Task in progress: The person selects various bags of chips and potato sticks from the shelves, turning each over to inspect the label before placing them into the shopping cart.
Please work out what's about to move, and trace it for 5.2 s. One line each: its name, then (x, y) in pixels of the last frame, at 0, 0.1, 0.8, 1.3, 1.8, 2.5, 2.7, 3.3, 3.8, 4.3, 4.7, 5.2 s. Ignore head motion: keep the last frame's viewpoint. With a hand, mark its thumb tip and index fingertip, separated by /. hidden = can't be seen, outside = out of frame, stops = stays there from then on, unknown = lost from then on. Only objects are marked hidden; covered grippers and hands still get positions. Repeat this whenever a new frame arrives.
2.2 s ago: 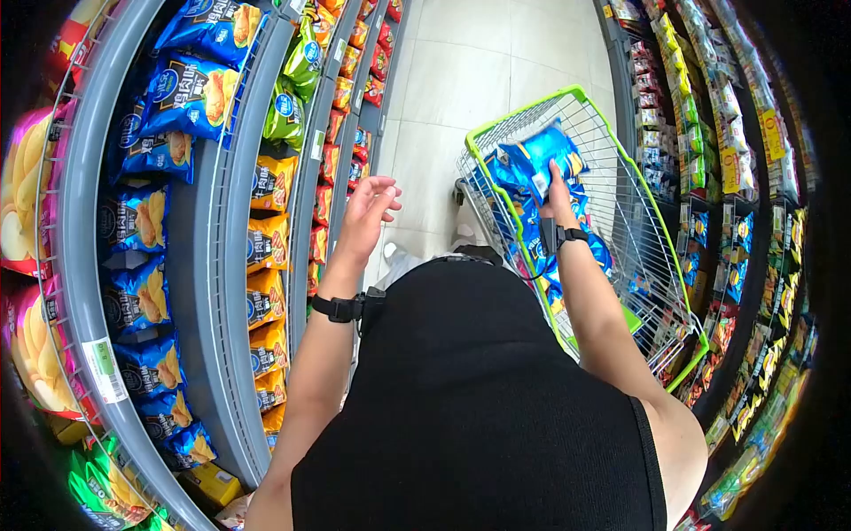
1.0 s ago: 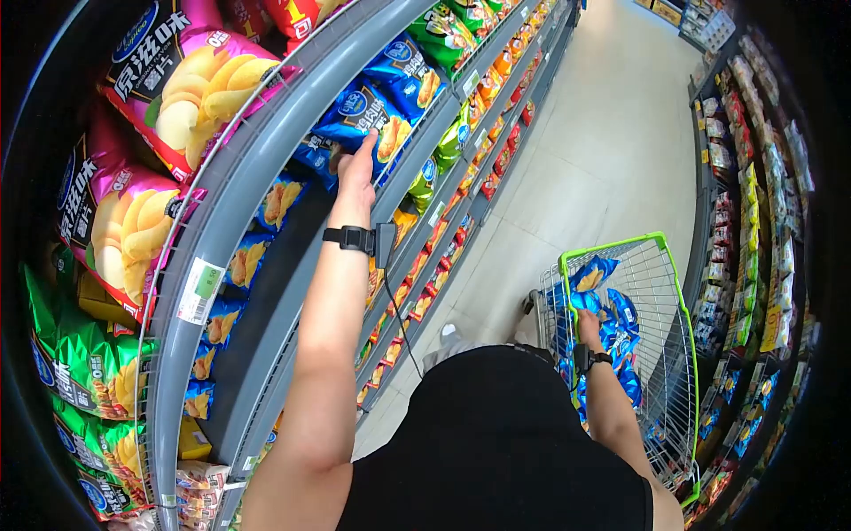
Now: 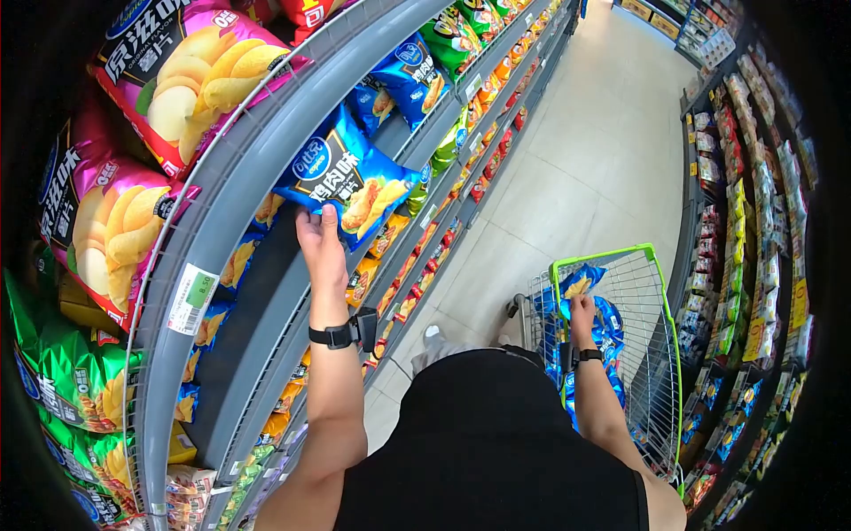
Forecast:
blue chicken-flavor chip bag: (346, 179) (359, 179) (513, 267) (503, 245) (492, 266) (504, 279) (505, 283) (508, 284) (505, 278) (523, 270) (520, 262) (522, 261)
left hand: (328, 203)/(319, 192) (339, 207)/(332, 193) (489, 273)/(474, 248) (519, 291)/(487, 227) (479, 279)/(479, 249) (504, 284)/(487, 247) (510, 289)/(489, 248) (516, 285)/(496, 247) (508, 272)/(493, 251) (517, 296)/(501, 261) (517, 288)/(502, 258) (522, 300)/(503, 256)
right hand: (573, 296)/(571, 302) (574, 282)/(571, 287) (528, 285)/(521, 262) (510, 308)/(528, 247) (534, 285)/(542, 247) (522, 306)/(530, 259) (557, 266)/(553, 247) (568, 257)/(560, 253) (523, 293)/(522, 265) (539, 275)/(537, 258) (532, 293)/(534, 260) (527, 300)/(534, 264)

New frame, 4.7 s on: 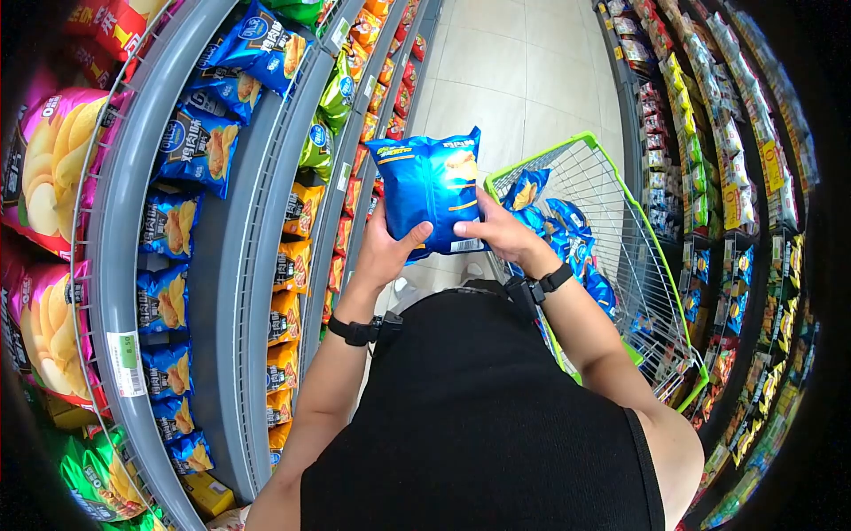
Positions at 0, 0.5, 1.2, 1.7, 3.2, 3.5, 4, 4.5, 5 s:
blue chicken-flavor chip bag: (431, 192) (434, 190) (449, 198) (466, 184) (471, 178) (549, 186) (551, 229) (563, 238) (563, 238)
left hand: (432, 223)/(411, 195) (444, 234)/(412, 192) (446, 247)/(427, 195) (443, 232)/(411, 184) (439, 231)/(415, 201) (442, 240)/(434, 222) (440, 235)/(436, 225) (427, 227)/(425, 218) (317, 184)/(306, 175)
right hand: (453, 223)/(449, 185) (451, 232)/(450, 189) (493, 200)/(453, 195) (478, 193)/(469, 174) (486, 206)/(486, 195) (561, 196)/(545, 200) (563, 231)/(548, 235) (510, 226)/(511, 230) (498, 239)/(509, 229)

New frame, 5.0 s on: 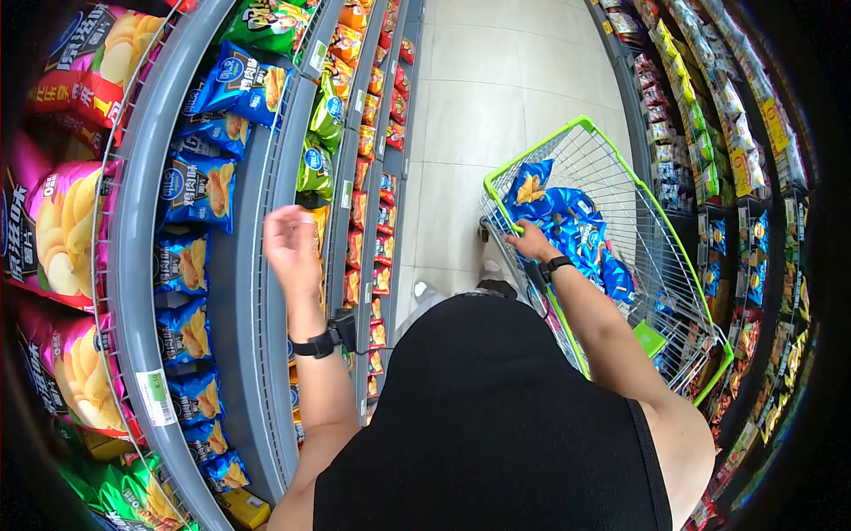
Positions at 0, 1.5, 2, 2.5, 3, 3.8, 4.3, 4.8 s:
blue chicken-flavor chip bag: (198, 190) (205, 201) (261, 191) (390, 189) (425, 206) (386, 202) (420, 208) (419, 210)
left hand: (309, 216)/(298, 209) (229, 222)/(211, 221) (278, 224)/(256, 203) (377, 232)/(376, 206) (404, 236)/(397, 218) (409, 233)/(373, 205) (421, 250)/(400, 210) (429, 256)/(393, 206)
right hand: (504, 239)/(515, 226) (506, 236)/(513, 229) (505, 236)/(512, 232) (484, 204)/(482, 183) (450, 224)/(441, 197) (444, 230)/(431, 196) (453, 242)/(439, 217) (464, 212)/(439, 201)

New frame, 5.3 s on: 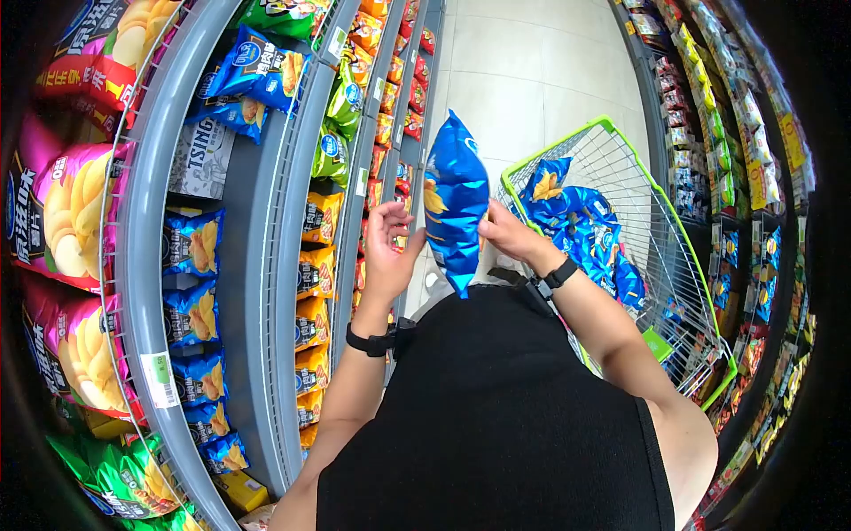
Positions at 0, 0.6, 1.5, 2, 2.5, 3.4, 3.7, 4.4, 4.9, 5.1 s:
blue chicken-flavor chip bag: (456, 202) (412, 196) (430, 241) (426, 200) (419, 197) (417, 203) (417, 204) (420, 202) stops
left hand: (426, 233)/(400, 203) (439, 237)/(389, 199) (425, 289)/(416, 224) (373, 222)/(389, 198) (411, 236)/(391, 206) (406, 241)/(390, 210) (406, 242)/(391, 210) (409, 240)/(394, 209) stops
right hand: (474, 224)/(452, 197) (460, 223)/(453, 211) (463, 267)/(439, 219) (459, 250)/(453, 205) (473, 241)/(453, 214) (474, 240)/(454, 214) (475, 242)/(453, 217) (475, 240)/(455, 213) stops

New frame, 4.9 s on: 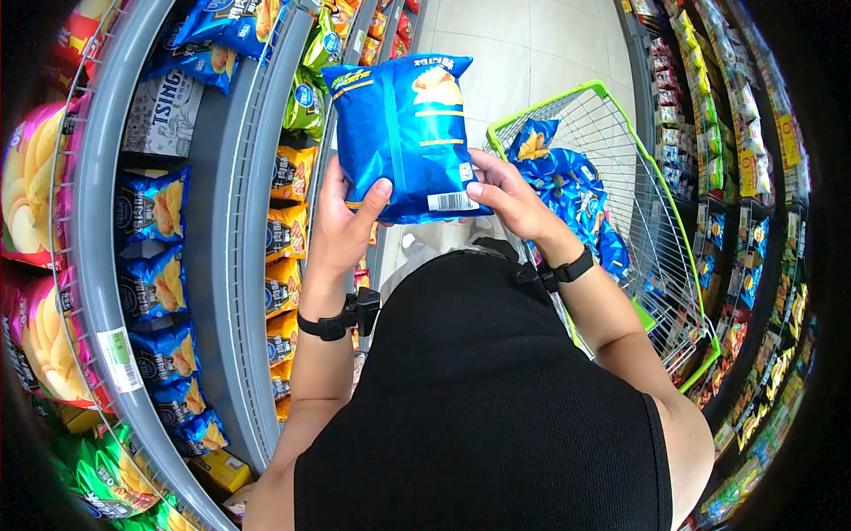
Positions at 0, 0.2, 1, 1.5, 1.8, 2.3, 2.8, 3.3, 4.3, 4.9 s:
blue chicken-flavor chip bag: (403, 139) (403, 137) (480, 113) (558, 145) (563, 149) (573, 155) (574, 161) (527, 176) (474, 159) (408, 167)
left hand: (390, 180)/(371, 147) (390, 179)/(372, 146) (458, 275)/(411, 143) (452, 232)/(446, 181) (457, 233)/(453, 189) (471, 232)/(468, 193) (468, 233)/(466, 194) (498, 221)/(461, 147) (448, 182)/(420, 123) (349, 164)/(354, 145)
right hand: (464, 185)/(443, 155) (464, 184)/(443, 154) (517, 126)/(475, 116) (545, 140)/(499, 137) (547, 141)/(506, 139) (556, 143)/(523, 140) (560, 148)/(527, 146) (516, 170)/(485, 173) (517, 148)/(474, 155) (449, 181)/(438, 156)

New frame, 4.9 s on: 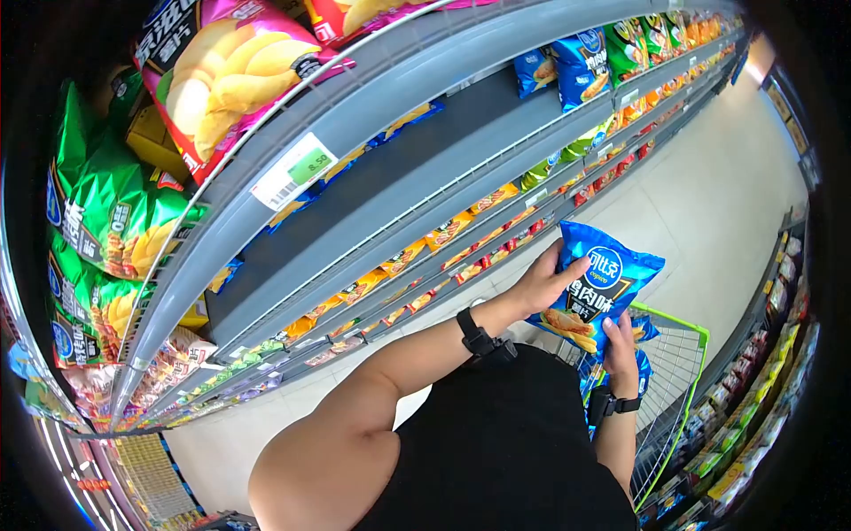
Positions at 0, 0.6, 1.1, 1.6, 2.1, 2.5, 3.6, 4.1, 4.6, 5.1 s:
blue chicken-flavor chip bag: (597, 289) (591, 279) (590, 262) (524, 224) (591, 243) (624, 293) (638, 312) (643, 319) (646, 317) (638, 311)
left hand: (588, 260)/(589, 245) (583, 269)/(570, 237) (571, 316)/(554, 258) (510, 287)/(485, 237) (548, 293)/(560, 217) (596, 278)/(602, 244) (614, 285)/(620, 285) (627, 298)/(631, 294) (623, 292)/(633, 295) (619, 290)/(627, 289)
right hand: (605, 320)/(604, 295) (579, 318)/(612, 282) (602, 295)/(607, 272) (555, 250)/(557, 224) (646, 273)/(624, 259) (615, 315)/(614, 289) (650, 368)/(642, 329) (653, 372)/(644, 333) (655, 371)/(647, 336) (648, 362)/(639, 332)

